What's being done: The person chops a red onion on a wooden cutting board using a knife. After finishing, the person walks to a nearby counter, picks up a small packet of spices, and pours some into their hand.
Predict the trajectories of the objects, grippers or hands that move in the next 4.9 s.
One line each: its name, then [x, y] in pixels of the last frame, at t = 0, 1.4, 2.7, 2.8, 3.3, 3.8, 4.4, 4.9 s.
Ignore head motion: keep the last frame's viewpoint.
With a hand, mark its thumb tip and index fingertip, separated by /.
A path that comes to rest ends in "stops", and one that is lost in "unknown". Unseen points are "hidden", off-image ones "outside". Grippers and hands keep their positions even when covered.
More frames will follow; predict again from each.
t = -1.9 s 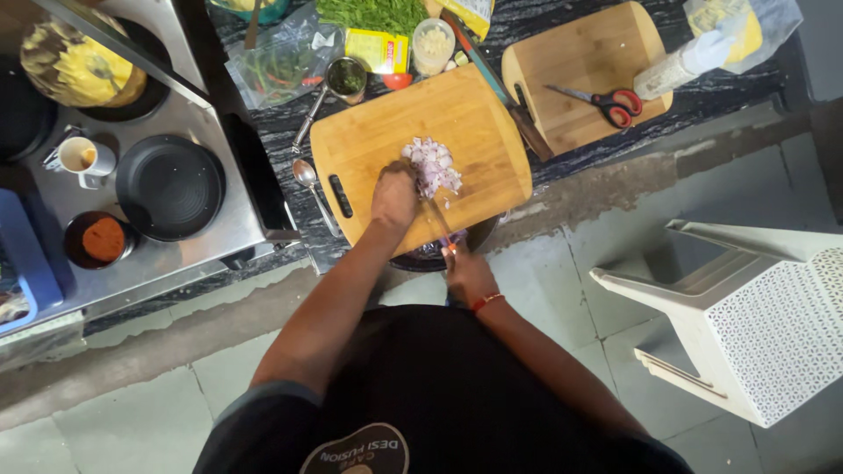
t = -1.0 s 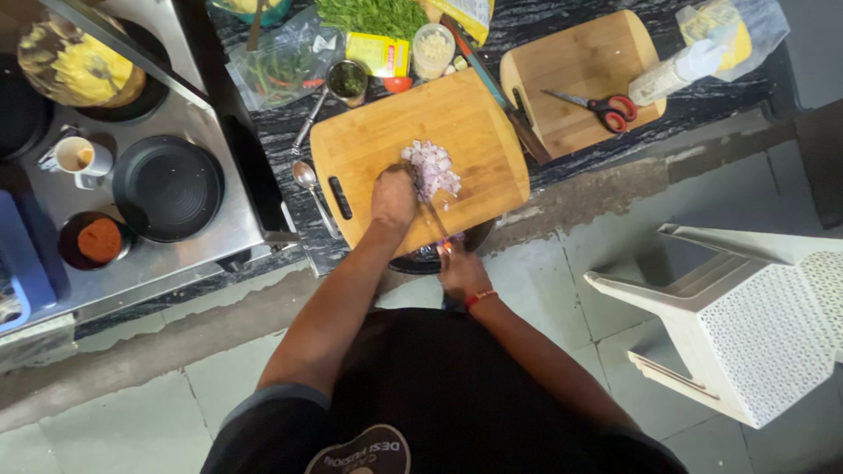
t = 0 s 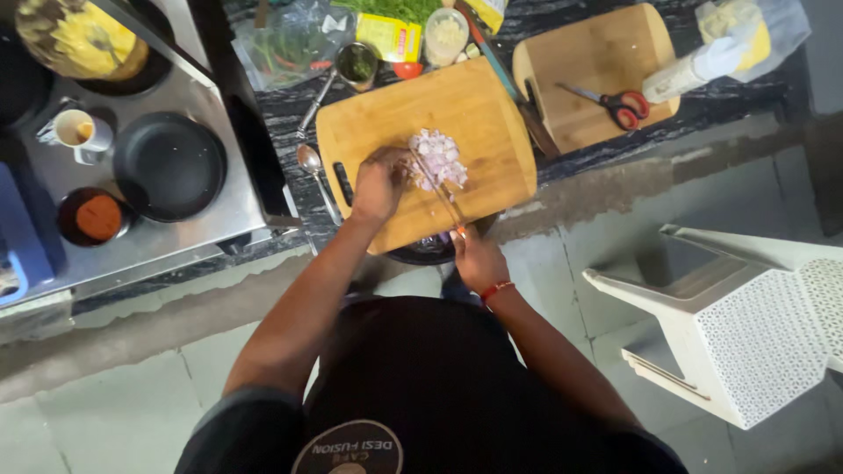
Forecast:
orange-handled knife: [441, 195] [495, 133] [532, 204] stops
left hand: [402, 175]/[412, 161] [413, 165]/[407, 153] [503, 407]/[502, 407] [501, 406]/[500, 404] [487, 392]/[486, 391] [484, 371]/[484, 369] [481, 376]/[483, 373] [489, 381]/[489, 380]
right hand: [454, 235]/[460, 220] [519, 159]/[523, 142] [451, 105]/[433, 108] [448, 88]/[434, 107] [455, 57]/[431, 105] [453, 60]/[434, 101] [441, 102]/[428, 100] [442, 95]/[435, 93]

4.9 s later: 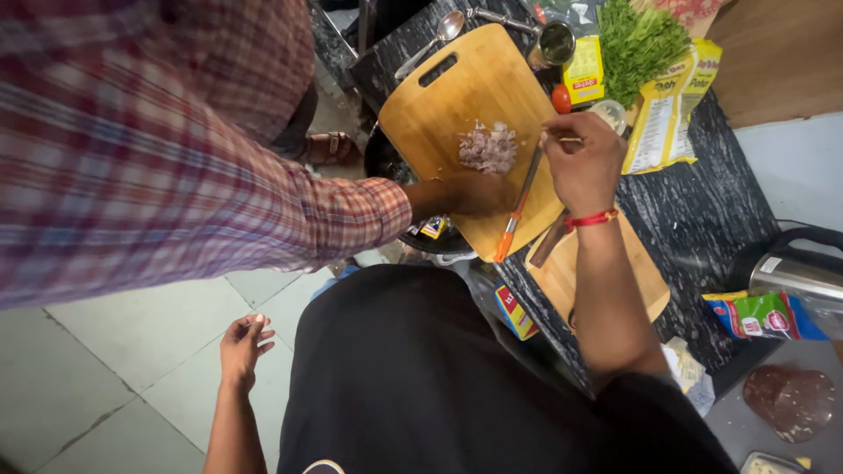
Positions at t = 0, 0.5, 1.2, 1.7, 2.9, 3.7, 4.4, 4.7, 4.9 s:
chopped red onion: [487, 147] [487, 147] [487, 147] [487, 147] [484, 141] [482, 145] [477, 125] [483, 119] [483, 119]
left hand: [261, 318]/[261, 319] [236, 316]/[252, 321] [262, 316]/[263, 320] [262, 313]/[261, 314] [238, 328]/[244, 332] [219, 246]/[216, 255] [132, 174]/[133, 185] [162, 165]/[173, 175] [208, 143]/[226, 156]
right hand: [546, 137]/[546, 128] [511, 140]/[514, 131] [521, 154]/[527, 141] [514, 121]/[514, 108] [460, 230]/[462, 182] [470, 184]/[511, 174] [486, 132]/[529, 129] [519, 141]/[535, 128] [514, 133]/[532, 116]

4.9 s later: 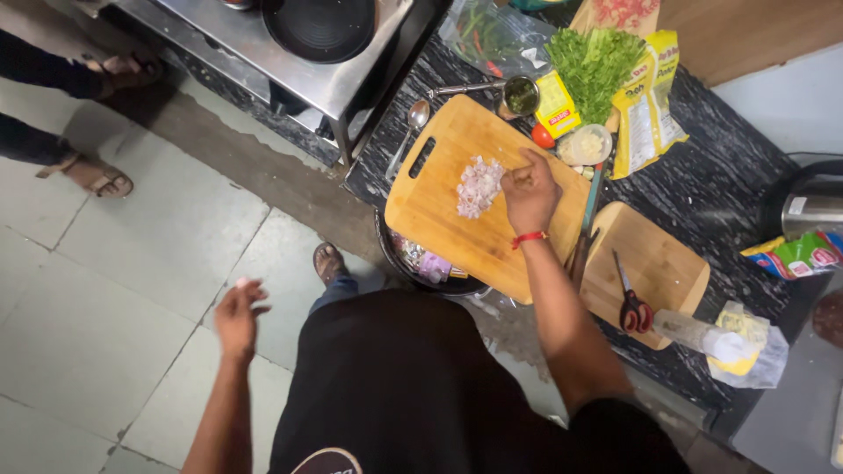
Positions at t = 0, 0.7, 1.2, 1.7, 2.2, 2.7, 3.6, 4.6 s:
left hand: [244, 280]/[260, 281] [491, 198]/[478, 192] [489, 232]/[468, 236] [272, 345]/[269, 346] [221, 424]/[221, 427] [195, 377]/[204, 399] outside outside
right hand: [509, 172]/[520, 151] [497, 153]/[502, 140] [518, 218]/[524, 206] [506, 202]/[509, 192] [374, 276]/[348, 256] [197, 220]/[190, 211] outside outside

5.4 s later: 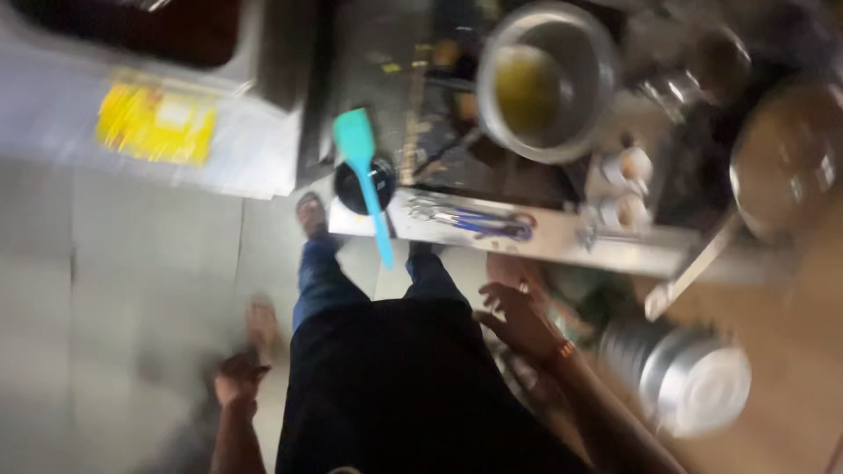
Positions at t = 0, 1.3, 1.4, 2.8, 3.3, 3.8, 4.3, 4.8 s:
left hand: [258, 348]/[250, 335] [331, 400]/[321, 375] [338, 420]/[325, 400] outside outside outside outside outside
right hand: [476, 314]/[480, 293] [389, 330]/[379, 306] [364, 327]/[351, 307] outside outside outside outside outside

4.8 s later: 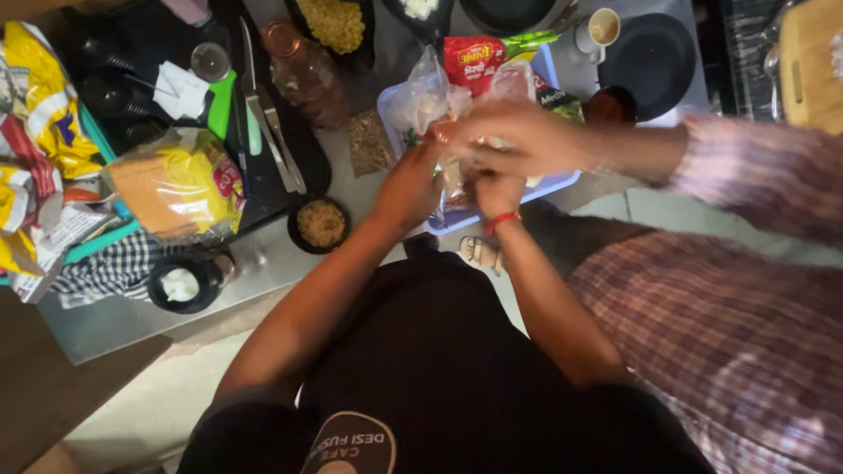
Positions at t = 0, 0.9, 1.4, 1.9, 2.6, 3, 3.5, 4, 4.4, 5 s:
clear packet of brown spice seeds: [457, 182] [527, 199] [532, 221] [509, 216] [503, 193] [503, 187] [504, 181] [496, 195] [522, 211] [461, 162]
left hand: [441, 175]/[443, 154] [514, 235]/[517, 172] [519, 243]/[529, 200] [447, 144]/[529, 163] [441, 138]/[510, 143] [445, 137]/[508, 140] [446, 136]/[507, 139] [418, 143]/[469, 136] [322, 174]/[355, 177] [296, 215]/[328, 214]
right hand: [466, 158]/[475, 135] [535, 215]/[560, 203] [536, 244]/[509, 223] [506, 237]/[531, 199] [495, 211]/[529, 170] [496, 206]/[528, 164] [498, 204]/[531, 163] [511, 207]/[499, 171] [531, 231]/[535, 190] [463, 171]/[474, 162]

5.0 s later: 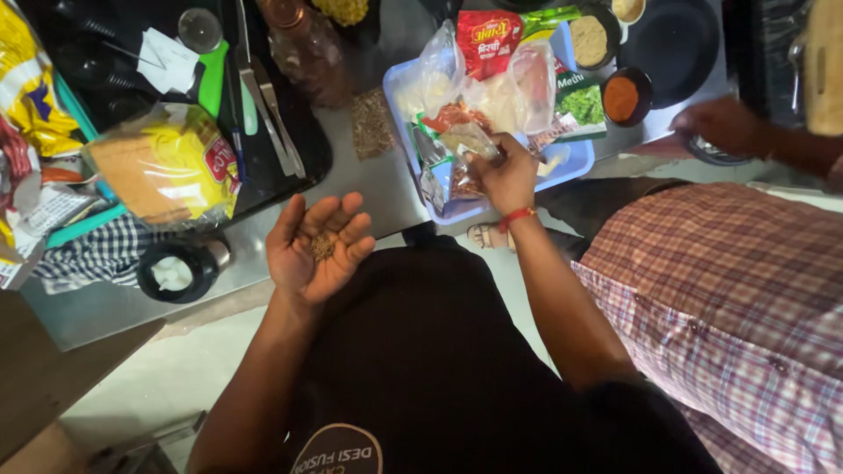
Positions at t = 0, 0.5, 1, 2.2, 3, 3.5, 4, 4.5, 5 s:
clear packet of brown spice seeds: [469, 147] [480, 169] hidden hidden hidden hidden hidden hidden hidden
small green and white spice sachet: [429, 145] [429, 145] [429, 145] [486, 155] [494, 192] [490, 215] [481, 216] [472, 216] [486, 210]
left hand: [295, 201]/[330, 203] [288, 181]/[343, 164] [284, 164]/[357, 150] [445, 158]/[478, 146] [475, 191]/[506, 212] [490, 221]/[509, 219] [493, 218]/[503, 217] [483, 212]/[498, 209] [484, 208]/[502, 205]
right hand: [471, 158]/[483, 148] [480, 174]/[494, 169] [450, 161]/[459, 151] [522, 173]/[517, 140] [537, 213]/[542, 212] [536, 248]/[531, 228] [534, 252]/[534, 238] [509, 237]/[508, 212] [557, 227]/[556, 223]

